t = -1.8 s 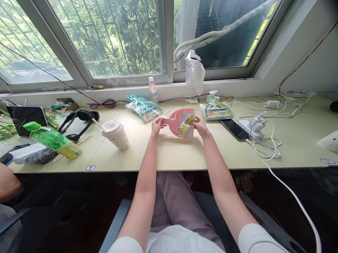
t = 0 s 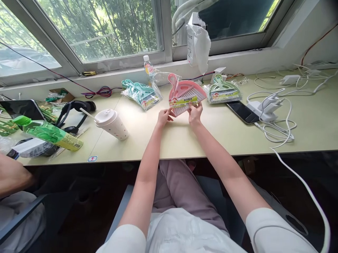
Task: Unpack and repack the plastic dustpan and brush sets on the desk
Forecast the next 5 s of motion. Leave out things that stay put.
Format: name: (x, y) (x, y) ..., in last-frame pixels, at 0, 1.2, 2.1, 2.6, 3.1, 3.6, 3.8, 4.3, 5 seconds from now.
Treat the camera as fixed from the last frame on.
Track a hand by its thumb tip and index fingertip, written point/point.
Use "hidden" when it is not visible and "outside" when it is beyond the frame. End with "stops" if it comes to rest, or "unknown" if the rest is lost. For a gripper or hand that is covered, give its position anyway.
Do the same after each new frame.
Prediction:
pink dustpan: (186, 95) (190, 94) (185, 100) (177, 111) (188, 102) (171, 111) (170, 109) (173, 113) (176, 110)
pink brush with white bristles: (183, 96) (188, 95) (183, 101) (176, 113) (185, 103) (168, 113) (168, 111) (171, 116) (174, 111)
clear plastic bag: (173, 87) (180, 82) (161, 84) (143, 98) (122, 95) stops
colorful cardboard label sleeve: (186, 101) (188, 102) (186, 104) (181, 113) (190, 105) (183, 115) (223, 87) hidden hidden
left hand: (173, 105)/(175, 114) (176, 105)/(174, 111) (151, 101)/(151, 103) (150, 102)/(151, 101) (156, 99)/(157, 100) (160, 105)/(162, 104) (159, 105)/(162, 104) (166, 105)/(170, 106) (167, 102)/(169, 103)
right hand: (189, 100)/(192, 96) (193, 100)/(194, 97) (190, 106)/(192, 100) (185, 110)/(186, 105) (193, 106)/(196, 103) (186, 106)/(191, 107) (226, 84)/(221, 90) (177, 106)/(175, 106) unknown

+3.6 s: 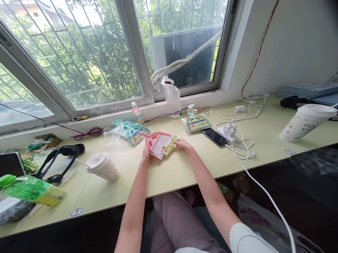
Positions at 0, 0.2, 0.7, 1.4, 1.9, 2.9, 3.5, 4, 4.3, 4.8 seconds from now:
pink dustpan: (160, 143) (158, 142) (161, 146) (164, 141) (163, 141) (164, 141) (166, 146) (143, 134) (162, 150) (163, 152)
pink brush with white bristles: (157, 145) (157, 144) (160, 148) (162, 143) (161, 142) (163, 142) (163, 146) (175, 136) (187, 148) (189, 148)
colorful cardboard label sleeve: (170, 145) (195, 121) hidden hidden hidden hidden hidden hidden hidden hidden
left hand: (149, 139)/(151, 138) (149, 140)/(151, 138) (154, 140)/(158, 139) (155, 136)/(157, 136) (155, 136)/(156, 139) (155, 137)/(158, 138) (156, 139)/(161, 141) (137, 141)/(138, 136) (152, 144)/(155, 145) (145, 139)/(150, 143)
right hand: (171, 138)/(175, 138) (197, 119)/(195, 123) (164, 139)/(162, 139) unknown

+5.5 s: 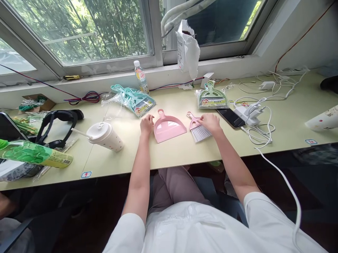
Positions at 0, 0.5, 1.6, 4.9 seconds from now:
pink dustpan: (168, 128) (174, 132) (188, 138) (173, 115)
pink brush with white bristles: (198, 128) (193, 124) (188, 138) (171, 116)
left hand: (152, 116)/(155, 118) (167, 121)/(163, 129) (171, 126)/(177, 124) (169, 119)/(167, 113)
right hand: (198, 120)/(200, 121) (188, 119)/(191, 117) (185, 128)/(184, 129) (228, 94)/(228, 94)

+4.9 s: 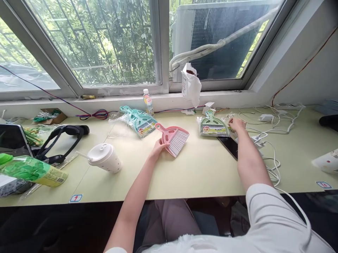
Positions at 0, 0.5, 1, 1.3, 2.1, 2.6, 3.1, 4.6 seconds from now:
pink dustpan: (175, 139) (171, 138) (170, 136) (166, 134) (162, 135) (162, 136) (168, 137) (178, 137)
pink brush with white bristles: (173, 141) (170, 138) (169, 137) (165, 135) (161, 136) (161, 137) (166, 138) (176, 138)
clear plastic bag: (121, 125) (121, 125) (121, 125) (121, 125) (121, 125) (121, 125) (121, 125) (156, 137)
colorful cardboard label sleeve: hidden hidden (230, 121) (208, 109) (170, 138) (168, 138) (173, 140) (180, 138)
left hand: (171, 144)/(169, 137) (169, 142)/(166, 136) (169, 141)/(165, 135) (164, 138)/(160, 132) (163, 140)/(160, 135) (167, 144)/(161, 134) (169, 144)/(163, 133) (148, 139)/(154, 139)

